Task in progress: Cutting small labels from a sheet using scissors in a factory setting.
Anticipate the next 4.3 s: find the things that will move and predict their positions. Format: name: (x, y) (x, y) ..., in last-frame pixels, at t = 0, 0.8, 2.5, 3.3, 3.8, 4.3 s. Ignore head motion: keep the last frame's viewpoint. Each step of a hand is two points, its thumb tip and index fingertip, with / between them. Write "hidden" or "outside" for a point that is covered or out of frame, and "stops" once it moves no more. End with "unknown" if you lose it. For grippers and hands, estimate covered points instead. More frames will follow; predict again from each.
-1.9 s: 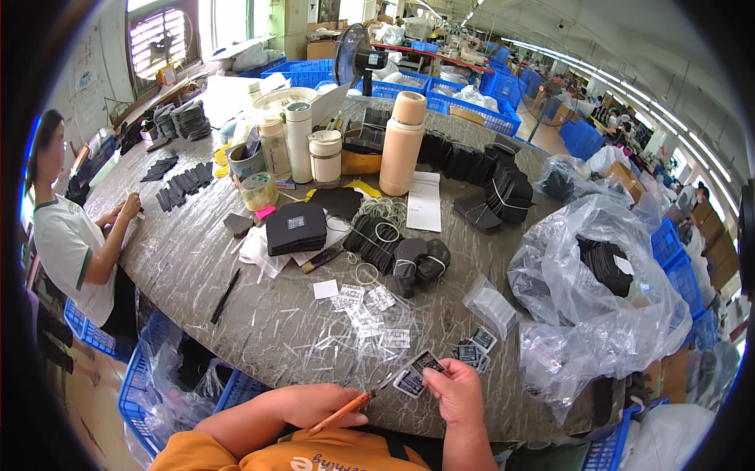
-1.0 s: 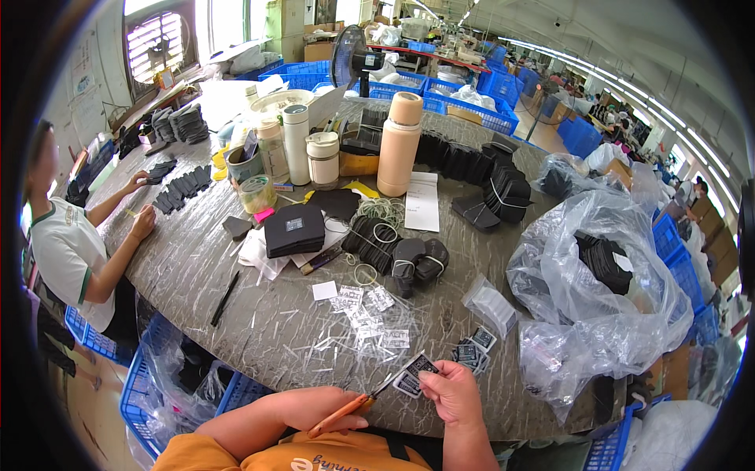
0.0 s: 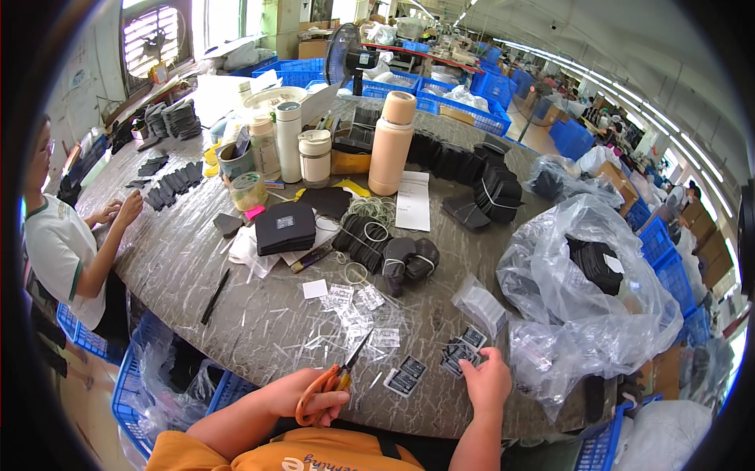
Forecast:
orange-handled scissors: (339, 378) (348, 391) (352, 401) (350, 400) (319, 321) (315, 320)
small black printed label: (413, 367) (422, 364) hidden (411, 369) (463, 357) hidden
left hand: (348, 396)/(334, 412) (359, 409)/(352, 413) (363, 421)/(346, 424) (358, 419)/(340, 426) (318, 338)/(303, 329) (451, 357)/(448, 334)
right hand: (467, 362)/(482, 357) (425, 369)/(433, 367) unknown

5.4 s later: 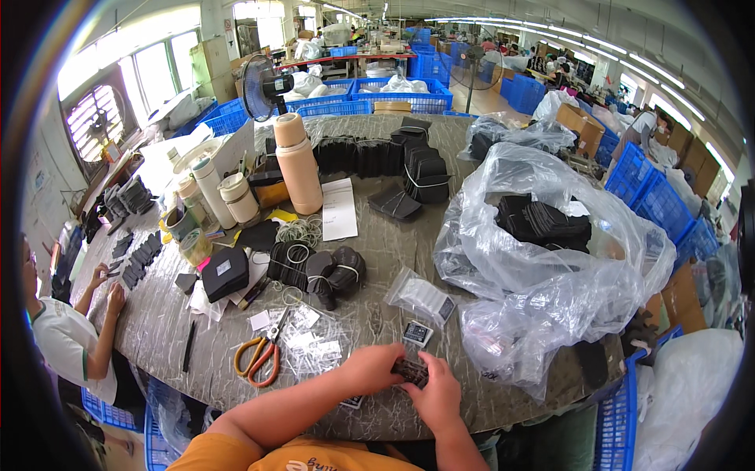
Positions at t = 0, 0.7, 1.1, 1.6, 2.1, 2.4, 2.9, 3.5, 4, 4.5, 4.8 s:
stack of trimmed black labels: (410, 372) (408, 379) (403, 379) (400, 381) (399, 380) (399, 381) (401, 377) (409, 358) stops
left hand: (402, 381)/(399, 360) (402, 373)/(405, 361) (395, 366)/(401, 360) (396, 366)/(403, 357) (394, 376)/(397, 364) (388, 374)/(399, 364) (393, 369)/(404, 352) (404, 358)/(399, 353) (403, 356)/(393, 345) (265, 360)/(254, 345) (266, 378)/(255, 365)
right hand: (407, 385)/(424, 356) (404, 390)/(411, 375) (408, 390)/(414, 373) (408, 388)/(412, 378) (406, 391)/(409, 382) (407, 391)/(410, 381) (407, 385)/(410, 374) (416, 371)/(428, 353) (413, 368)/(417, 358) (391, 388)/(398, 381) (366, 397)/(376, 387)

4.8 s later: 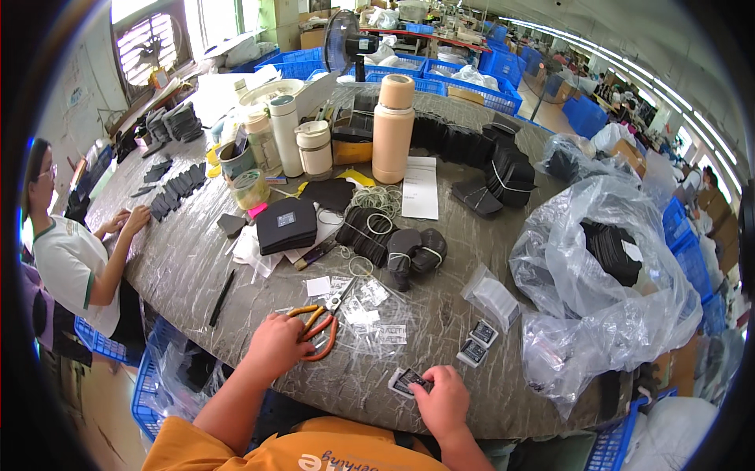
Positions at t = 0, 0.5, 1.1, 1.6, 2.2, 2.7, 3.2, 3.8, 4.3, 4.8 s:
orange-handled scissors: (324, 318) (303, 346) (362, 379) (365, 379) (365, 379) (364, 379) (363, 380) (363, 380) (347, 366) (344, 364)
small black printed label: (412, 382) (416, 365) (421, 332) (418, 335) (418, 336) (415, 336) (414, 337) (413, 337) (440, 355) (474, 353)
left hand: (310, 348)/(299, 332) (313, 375)/(315, 363) (367, 402)/(357, 395) (370, 402)/(360, 393) unknown
right hand: (415, 386)/(428, 378) (428, 367)/(433, 365) (434, 329)/(436, 326) (430, 332)/(431, 328) (428, 332)/(429, 329) (427, 333)/(428, 329) (425, 334)/(428, 329) (426, 333)/(426, 328) (447, 353)/(449, 349) (483, 353)/(495, 352)

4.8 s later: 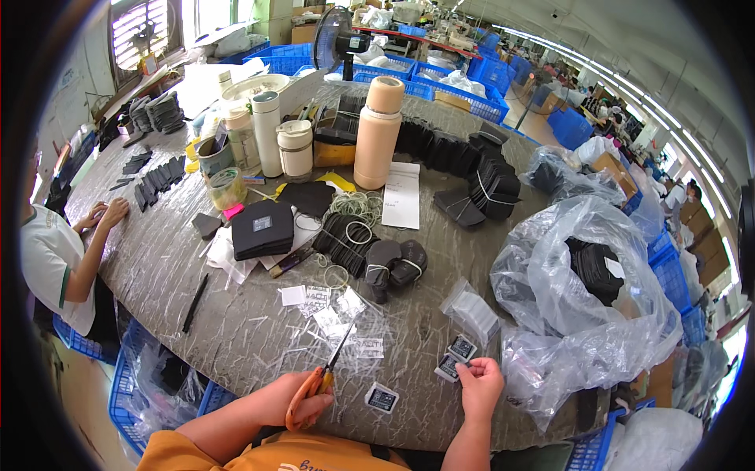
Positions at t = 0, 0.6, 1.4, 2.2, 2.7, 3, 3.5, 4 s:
orange-handled scissors: (321, 378) (317, 379) (334, 406) (335, 404) (335, 404) (335, 404) (331, 399) (319, 377)
small black printed label: (381, 399) (384, 395) (402, 377) (391, 373) (391, 372) (390, 372) (391, 373) (456, 364)
left hand: (332, 399)/(330, 396) (327, 400)/(327, 396) (336, 428)/(327, 420) (339, 428)/(329, 421) (338, 428)/(328, 421) (337, 427)/(327, 420) (337, 421)/(333, 419) (328, 399)/(327, 397)
right hand: (461, 366)/(473, 365) (391, 400)/(403, 393) (409, 376)/(413, 374) (399, 372)/(402, 369) (398, 372)/(401, 370) (397, 371)/(401, 369) (400, 372)/(403, 370) (457, 367)/(471, 361)

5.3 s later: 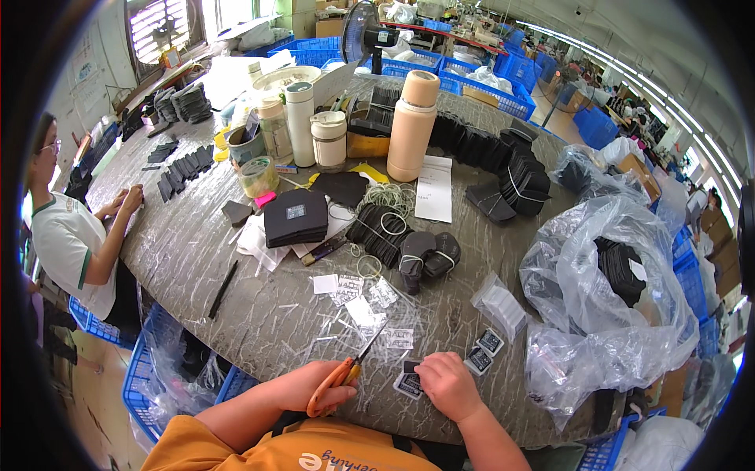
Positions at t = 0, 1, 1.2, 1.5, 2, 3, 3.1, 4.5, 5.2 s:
orange-handled scissors: (347, 371) (361, 389) (361, 388) (361, 388) (361, 388) (351, 375) (356, 378) (370, 392) (373, 392)
small black printed label: (413, 367) (419, 351) (418, 351) (416, 352) (416, 353) (479, 356) stops
small black printed label: hidden (416, 381) (416, 381) (416, 381) (416, 381) (416, 381) (416, 381) (429, 357) (427, 357)
left hand: (356, 392)/(353, 388) (366, 413)/(348, 416) (369, 412)/(352, 421) (368, 412)/(352, 420) (365, 412)/(351, 418) (358, 396)/(355, 399) (362, 399)/(360, 399) (372, 417)/(357, 419) (375, 417)/(359, 422)
right hand: (426, 377)/(422, 369) (431, 349)/(431, 343) (429, 350)/(430, 343) (427, 351)/(428, 344) (426, 351)/(427, 344) (489, 354)/(490, 351) (489, 357)/(492, 352) (442, 352)/(445, 350) (439, 352)/(442, 352)

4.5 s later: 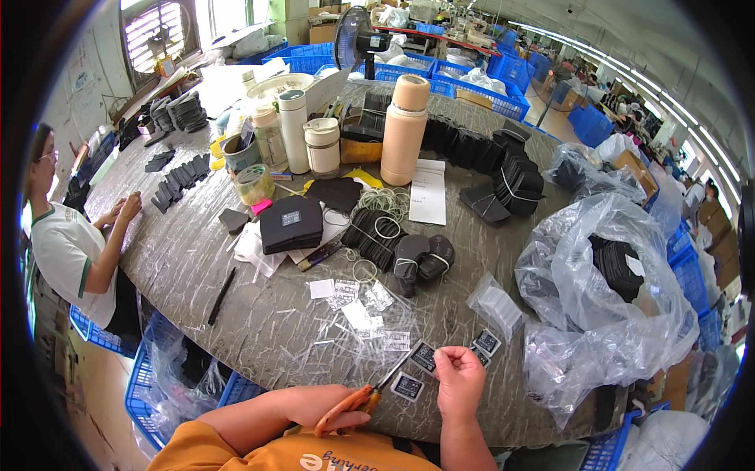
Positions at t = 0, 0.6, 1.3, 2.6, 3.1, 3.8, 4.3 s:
small black printed label: (426, 358) (424, 358) (423, 358) (477, 358) stops
small black printed label: (407, 386) (407, 386) (407, 386) (410, 384) (432, 365) (425, 369) (423, 369)
right hand: (439, 353)/(443, 352) (436, 354)/(440, 353) (437, 353)/(438, 352) (422, 386)/(431, 384) (443, 365)/(447, 362) (434, 366)/(437, 363) (432, 368)/(437, 363)

